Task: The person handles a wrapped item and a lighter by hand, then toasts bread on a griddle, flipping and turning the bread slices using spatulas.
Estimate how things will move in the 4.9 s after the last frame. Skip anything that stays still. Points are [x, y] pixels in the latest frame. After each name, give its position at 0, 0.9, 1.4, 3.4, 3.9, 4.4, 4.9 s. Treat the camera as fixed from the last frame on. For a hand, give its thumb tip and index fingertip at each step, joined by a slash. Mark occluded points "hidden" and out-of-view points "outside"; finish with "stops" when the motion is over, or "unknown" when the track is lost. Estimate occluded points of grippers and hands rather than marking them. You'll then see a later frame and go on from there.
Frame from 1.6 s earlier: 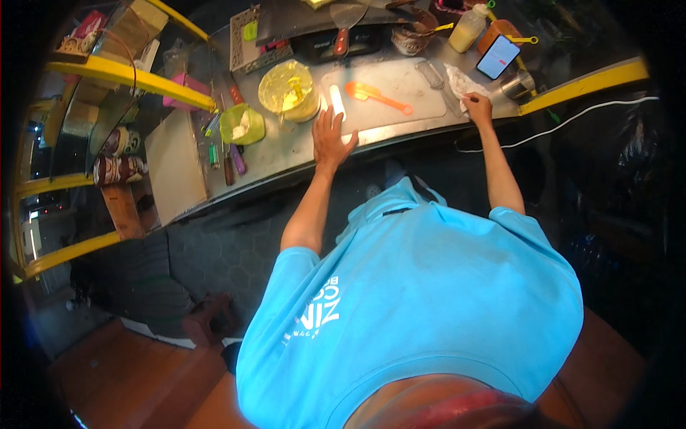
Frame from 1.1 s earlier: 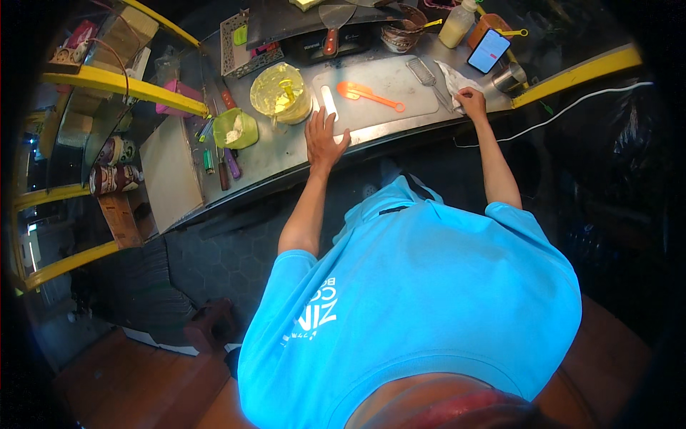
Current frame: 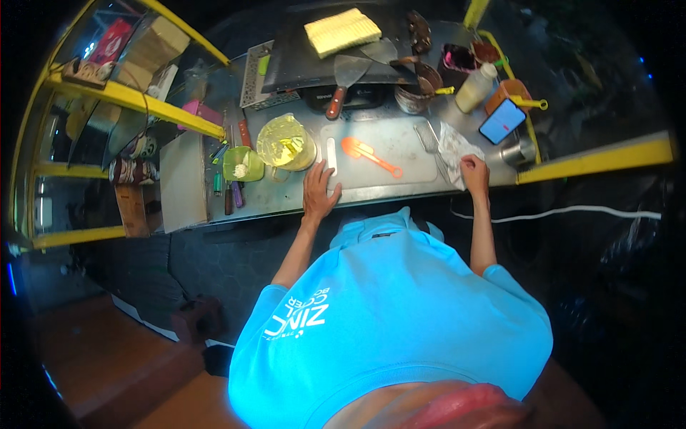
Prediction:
metal spatula with red-brown handle: [343, 86] [345, 82] [345, 81] [265, 89] [283, 35] [337, 35] [274, 48]
metal spatula with dark handle: [388, 58] [397, 53] [360, 45] [404, 22] [398, 50] [379, 31] outside
buttered bread loaf: [343, 32] [343, 32] [343, 32] [343, 32] [343, 32] [336, 31] [325, 33]
left hand: [336, 184]/[331, 170] [329, 102]/[350, 111] [342, 99]/[351, 112] [253, 118]/[273, 129] [287, 55]/[296, 66] [336, 60]/[326, 60] [274, 55]/[282, 68]
right hand: [460, 161]/[462, 158] [402, 51]/[405, 53] [376, 36]/[374, 38] [412, 23]/[413, 23] [414, 28]/[418, 39] [381, 9]/[384, 21] outside

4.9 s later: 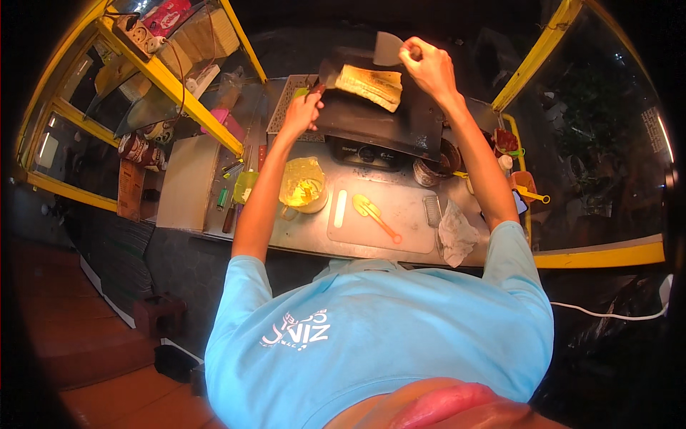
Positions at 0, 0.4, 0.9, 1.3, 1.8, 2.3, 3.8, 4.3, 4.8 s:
metal spatula with red-brown handle: [320, 87] [329, 94] [332, 91] [359, 122] [365, 129] stops
metal spatula with dark handle: [399, 50] [431, 94] [439, 104] [406, 96] [426, 130] [420, 139] stops
buttered bread loaf: [370, 87] [385, 88] stops
left hand: [317, 94]/[320, 108] [321, 105]/[320, 118] [328, 98]/[328, 117] [357, 134]/[366, 146] [375, 167]/[380, 166] [379, 192]/[393, 197] [316, 279]/[316, 282] [339, 267]/[340, 269] [345, 277]/[346, 278]
right hand: [403, 53]/[407, 51] [437, 97]/[437, 96] [449, 100]/[450, 102] [429, 86]/[426, 89] [440, 127]/[438, 130] [432, 169]/[438, 158] [474, 225]/[494, 212] [473, 231]/[489, 216] [473, 231]/[487, 217]

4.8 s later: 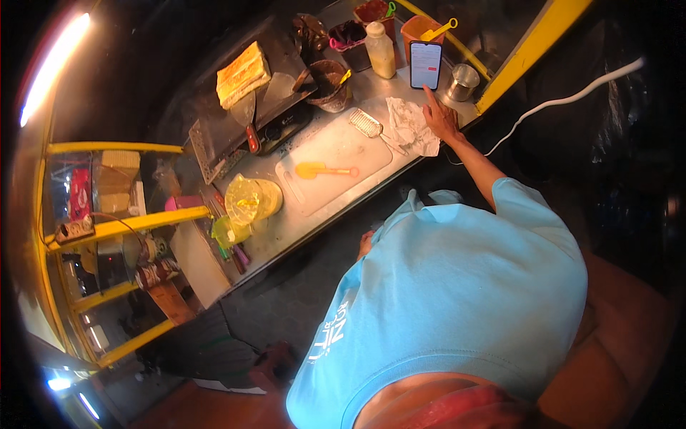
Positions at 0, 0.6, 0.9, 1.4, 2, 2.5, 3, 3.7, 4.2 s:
left hand: [366, 229]/[370, 228] [326, 215]/[329, 215] [315, 196]/[305, 187] [323, 196]/[309, 185] stops
right hand: [424, 107]/[424, 84] [409, 110]/[412, 85] [375, 140]/[373, 115] [382, 145]/[382, 124] stops

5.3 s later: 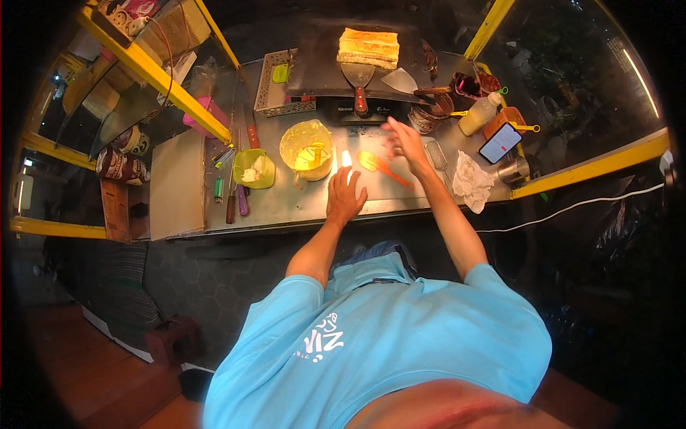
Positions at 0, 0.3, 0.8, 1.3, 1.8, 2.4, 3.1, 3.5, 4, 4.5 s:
metal spatula with red-brown handle: [359, 86] [360, 87] [365, 89] [385, 87] [352, 80] [400, 85] [364, 72] [346, 81] [343, 87] [343, 87]
right hand: [393, 124]/[386, 133] [354, 105]/[349, 117] [372, 104]/[363, 117] [396, 97]/[389, 110] [365, 92]/[362, 107] [432, 86]/[433, 105] [389, 75]/[382, 80] [366, 91]/[364, 107] [397, 139]/[394, 143] [431, 179]/[430, 172]

